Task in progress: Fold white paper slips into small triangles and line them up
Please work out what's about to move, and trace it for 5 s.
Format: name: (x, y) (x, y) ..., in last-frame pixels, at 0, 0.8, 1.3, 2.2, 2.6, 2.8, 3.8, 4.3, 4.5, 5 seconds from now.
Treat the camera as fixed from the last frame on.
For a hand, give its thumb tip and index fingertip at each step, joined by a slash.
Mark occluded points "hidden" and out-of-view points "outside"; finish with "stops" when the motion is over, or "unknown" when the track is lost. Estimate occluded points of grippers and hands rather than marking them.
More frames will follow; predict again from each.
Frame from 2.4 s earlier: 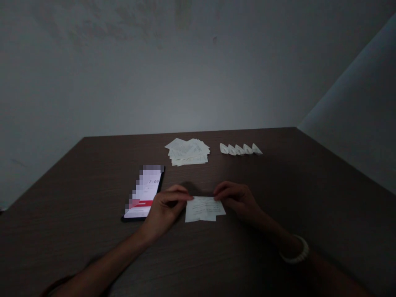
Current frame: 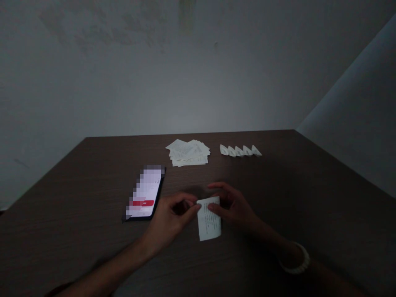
right hand: (209, 208)/(207, 189) (208, 206)/(210, 191) (208, 205)/(210, 191) (208, 206)/(210, 191) (208, 205)/(210, 191) (209, 205)/(210, 191) (208, 206)/(210, 192) (212, 196)/(212, 200) (212, 198)/(212, 201) (211, 199)/(213, 203)

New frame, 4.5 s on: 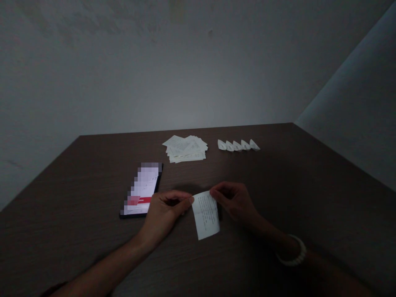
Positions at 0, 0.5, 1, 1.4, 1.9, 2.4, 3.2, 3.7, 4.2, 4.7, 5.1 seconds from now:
white paper slip with writing: (205, 214) (207, 213) (203, 208) (206, 207) (203, 202) (203, 201) (202, 197) (200, 195) (199, 193) (201, 191) (200, 196)
left hand: (194, 198)/(195, 201) (197, 201)/(195, 199) (195, 197)/(194, 202) (200, 203)/(198, 207) (196, 200)/(195, 205) (197, 199)/(197, 206) (198, 201)/(197, 211) (196, 199)/(196, 210) (196, 198)/(195, 211) (200, 204)/(196, 215) (195, 204)/(193, 200)
right hand: (209, 194)/(210, 196) (209, 195)/(210, 198) (209, 195)/(209, 200) (209, 195)/(211, 199) (209, 195)/(210, 200) (210, 194)/(210, 200) (210, 194)/(211, 202) (210, 196)/(211, 204) (208, 198)/(210, 204) (210, 195)/(211, 197) (210, 199)/(210, 190)

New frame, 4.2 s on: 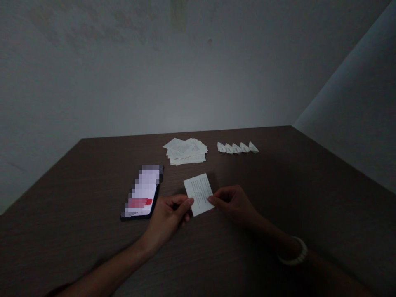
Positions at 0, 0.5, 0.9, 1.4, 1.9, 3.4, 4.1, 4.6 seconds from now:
white paper slip with writing: (199, 195) (201, 193) (200, 197) (199, 204) (199, 205) (203, 214) stops
left hand: (196, 199)/(195, 212) (200, 205)/(197, 217) (195, 205)/(193, 201) (194, 207)/(195, 208) (194, 211)/(200, 200) (196, 213)/(204, 206) (197, 214)/(206, 201) (198, 214)/(204, 205)
right hand: (208, 199)/(210, 206) (210, 196)/(211, 199) (210, 200)/(211, 192) (212, 207)/(205, 204) (216, 208)/(207, 201) (213, 206)/(200, 194) (215, 209)/(203, 200) (215, 211)/(204, 200)

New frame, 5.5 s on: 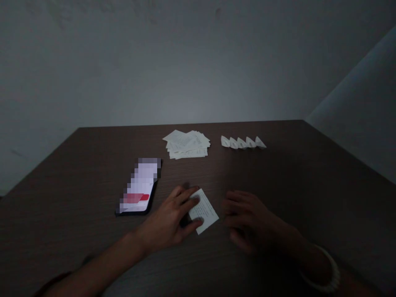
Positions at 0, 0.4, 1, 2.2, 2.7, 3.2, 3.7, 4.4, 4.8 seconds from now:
left hand: (201, 223)/(202, 202) (198, 220)/(204, 214) (198, 218)/(203, 201) (196, 209)/(200, 212) (193, 217)/(199, 216) (198, 223)/(200, 214) (198, 222)/(195, 215) (195, 216)/(193, 207) (198, 223)/(203, 221)
right hand: (231, 228)/(234, 230) (215, 207)/(206, 195) (220, 210)/(219, 211) (212, 208)/(210, 207) (219, 218)/(210, 215) (209, 218)/(207, 213) (216, 216)/(213, 214) (214, 212)/(213, 214) (215, 200)/(220, 207)

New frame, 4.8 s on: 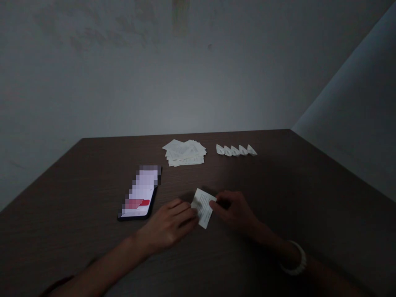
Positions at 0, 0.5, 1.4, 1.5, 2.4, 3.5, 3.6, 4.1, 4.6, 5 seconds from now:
white paper slip with writing: (203, 207) (200, 216) (202, 216) stops
left hand: (195, 222)/(200, 222) (189, 225)/(200, 220) (190, 227)/(200, 224) (190, 225)/(200, 224) (198, 217)/(198, 222) stops
right hand: (211, 203)/(216, 209) (213, 220)/(209, 219) (213, 232)/(207, 233) (213, 234)/(207, 234) (217, 239)/(206, 239) (220, 241)/(208, 238) (219, 241)/(205, 236) (218, 242)/(204, 238) (219, 240)/(209, 237) (214, 232)/(208, 232)

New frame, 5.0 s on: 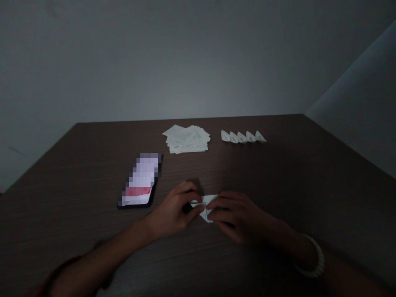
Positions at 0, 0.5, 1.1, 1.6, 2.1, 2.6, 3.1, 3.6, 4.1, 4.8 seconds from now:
left hand: (202, 207)/(204, 206) (195, 221)/(201, 225) (199, 224)/(205, 226) (199, 224)/(205, 226) (200, 224)/(205, 225) (201, 216)/(204, 221) (201, 205)/(201, 211) (201, 205)/(202, 207) (201, 206)/(208, 210) (200, 206)/(207, 211)
right hand: (217, 222)/(211, 223) (217, 216)/(208, 203) (216, 211)/(208, 197) (216, 212)/(208, 197) (217, 212)/(208, 196) (217, 212)/(207, 195) (217, 212)/(207, 194) (217, 211)/(207, 195) (218, 211)/(211, 199) (221, 217)/(204, 211)

